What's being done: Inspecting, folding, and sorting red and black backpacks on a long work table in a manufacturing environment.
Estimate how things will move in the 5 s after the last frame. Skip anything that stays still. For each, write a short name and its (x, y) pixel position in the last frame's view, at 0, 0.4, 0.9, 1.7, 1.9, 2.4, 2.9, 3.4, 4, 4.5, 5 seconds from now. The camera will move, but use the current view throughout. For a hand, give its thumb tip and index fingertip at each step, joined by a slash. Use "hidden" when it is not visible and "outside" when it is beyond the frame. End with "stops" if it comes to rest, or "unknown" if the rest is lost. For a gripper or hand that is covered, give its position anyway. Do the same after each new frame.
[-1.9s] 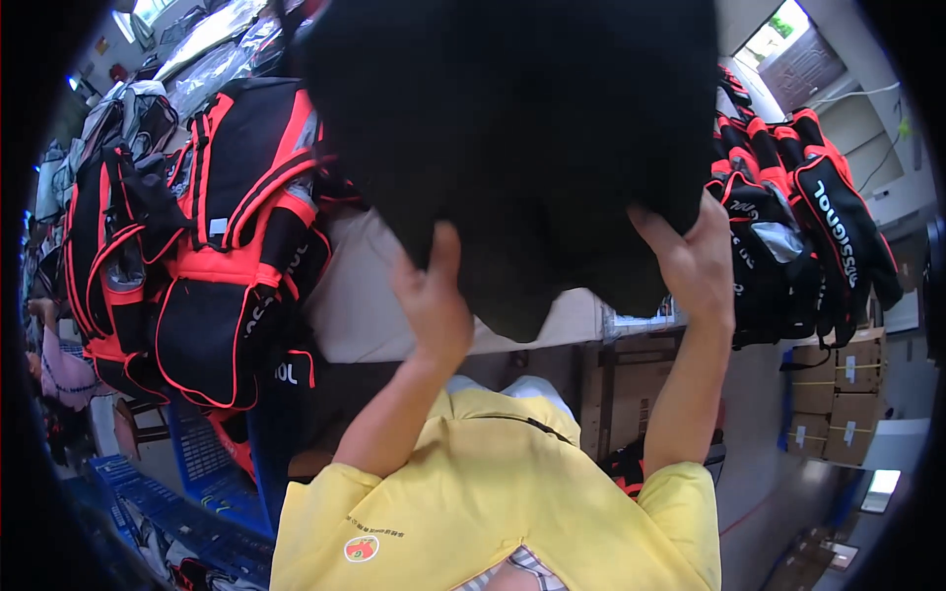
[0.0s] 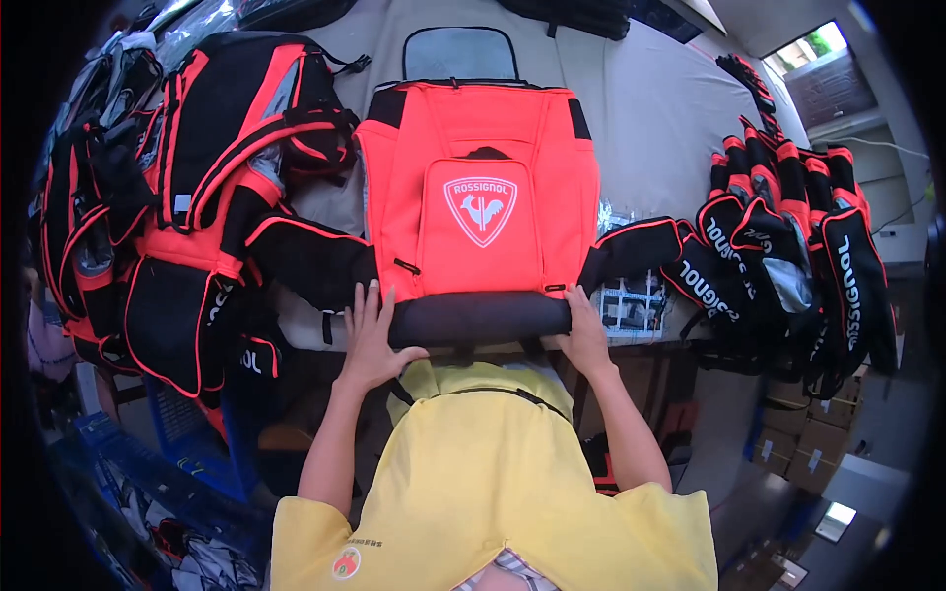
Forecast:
red and black Rossignol backpack: (477, 199) (478, 198) (478, 197) (483, 196) (475, 195) (485, 191) (484, 207) (484, 206) (488, 173) (482, 175) (476, 188)
left hand: (407, 338)/(384, 288) (442, 321)/(394, 281) (438, 323)/(391, 281) unknown
right hand: (556, 329)/(568, 290) (556, 224)/(564, 215) (568, 270)/(570, 263) (541, 286)/(545, 281) (550, 290)/(556, 287) (549, 187)/(557, 189) (567, 401)/(555, 393) (626, 360)/(628, 346) (487, 163)/(490, 165) (479, 213)/(483, 195) (479, 211)/(484, 208)

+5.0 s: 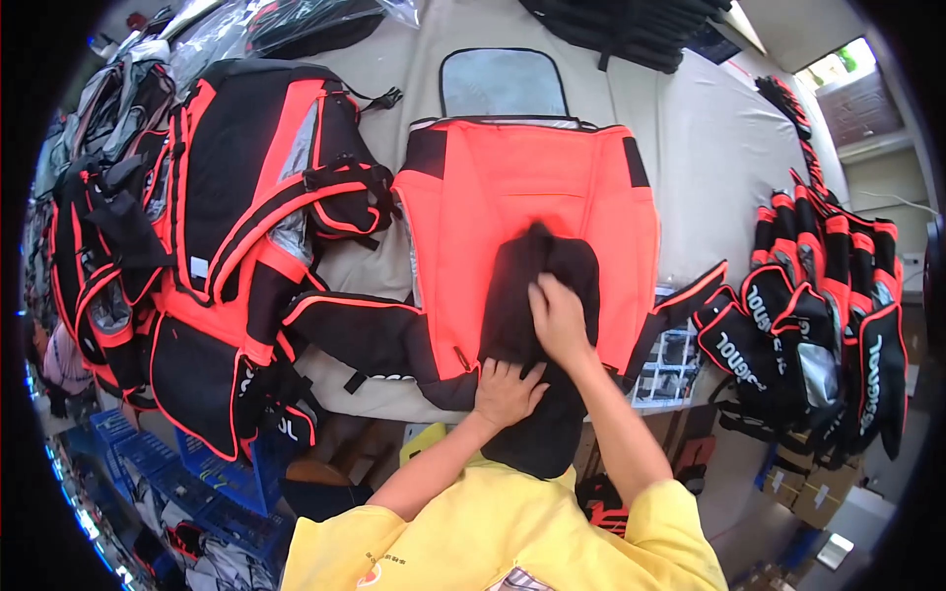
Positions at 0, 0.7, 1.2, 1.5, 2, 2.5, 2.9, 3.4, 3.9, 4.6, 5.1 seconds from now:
red and black Rossignol backpack: (529, 259) (533, 262) (543, 250) (551, 253) (529, 271) (528, 253) (531, 249) (526, 243) (528, 243) (537, 280) (534, 280)
left hand: (542, 389)/(541, 360) (543, 395)/(540, 378) (522, 416)/(540, 383) (509, 412)/(549, 398) (499, 347)/(459, 359) (476, 198)/(464, 166) (502, 179)/(485, 148) (495, 178)/(478, 146) (529, 161)/(515, 144) (569, 341)/(553, 338) (592, 333)/(592, 327)
right hand: (533, 291)/(538, 287) (558, 343)/(561, 334) (521, 293)/(514, 278) (599, 321)/(596, 308) (770, 378)/(741, 260) (739, 386)/(693, 322) (538, 149)/(550, 154) (652, 186)/(664, 183) (542, 264)/(560, 227) (573, 287)/(593, 279) (520, 174)/(550, 171)

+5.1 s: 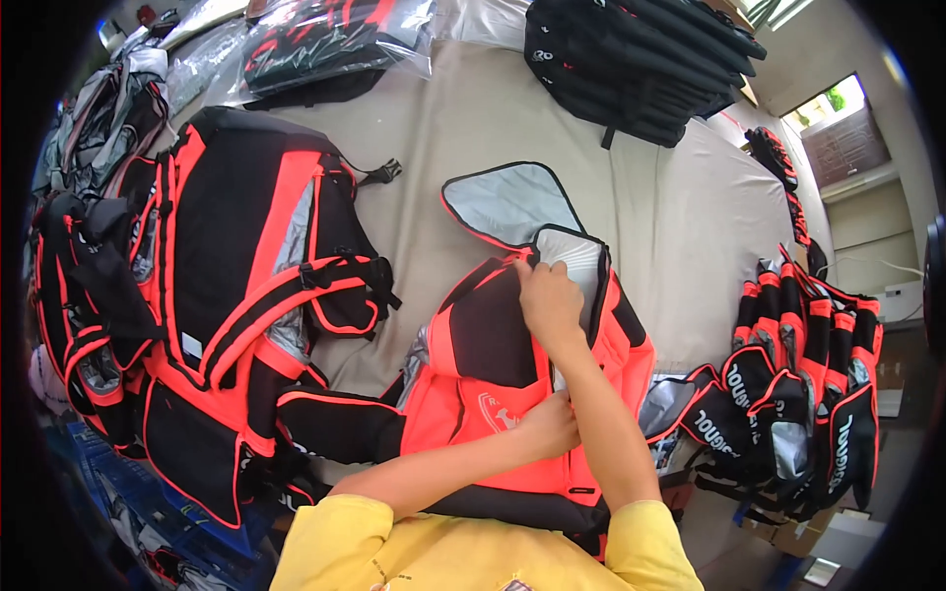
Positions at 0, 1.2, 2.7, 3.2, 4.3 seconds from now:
red and black Rossignol backpack: (520, 387) (529, 387) (535, 395) (539, 409) (527, 358)
left hand: (573, 433)/(573, 427) (563, 453)/(552, 451) (558, 364)/(552, 366) (554, 354)/(546, 355) (507, 372)/(517, 341)
right hand: (510, 281)/(539, 276) (581, 283)/(566, 297) (547, 423)/(561, 425) (504, 460)/(521, 460) (506, 474)/(519, 472)

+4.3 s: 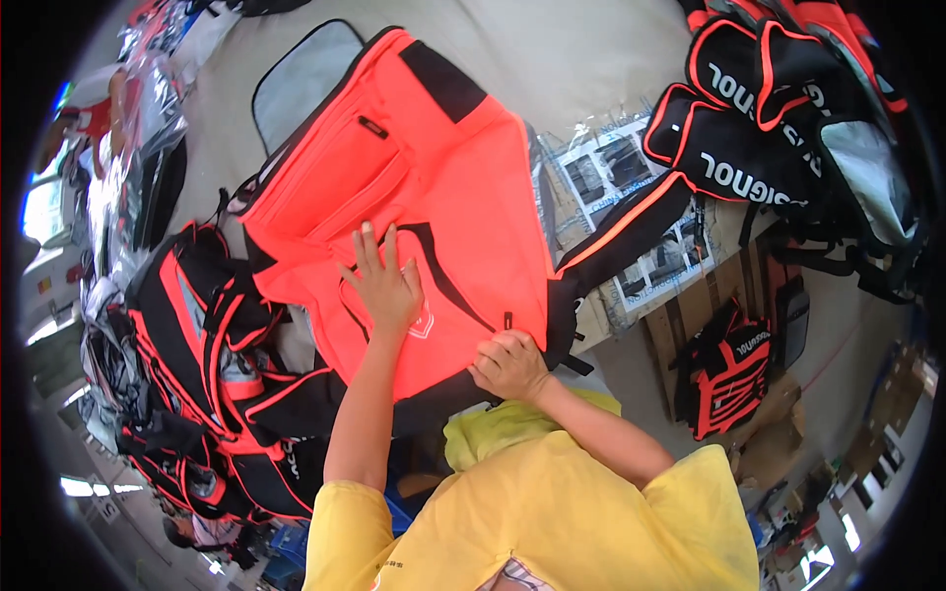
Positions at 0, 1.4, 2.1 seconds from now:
red and black Rossignol backpack: (406, 236) (391, 268) (392, 278)
left hand: (410, 260)/(389, 226) (373, 402)/(369, 390) (342, 403)/(354, 390)
right hand: (474, 367)/(481, 360) (531, 370)/(532, 354) (529, 353)/(534, 338)

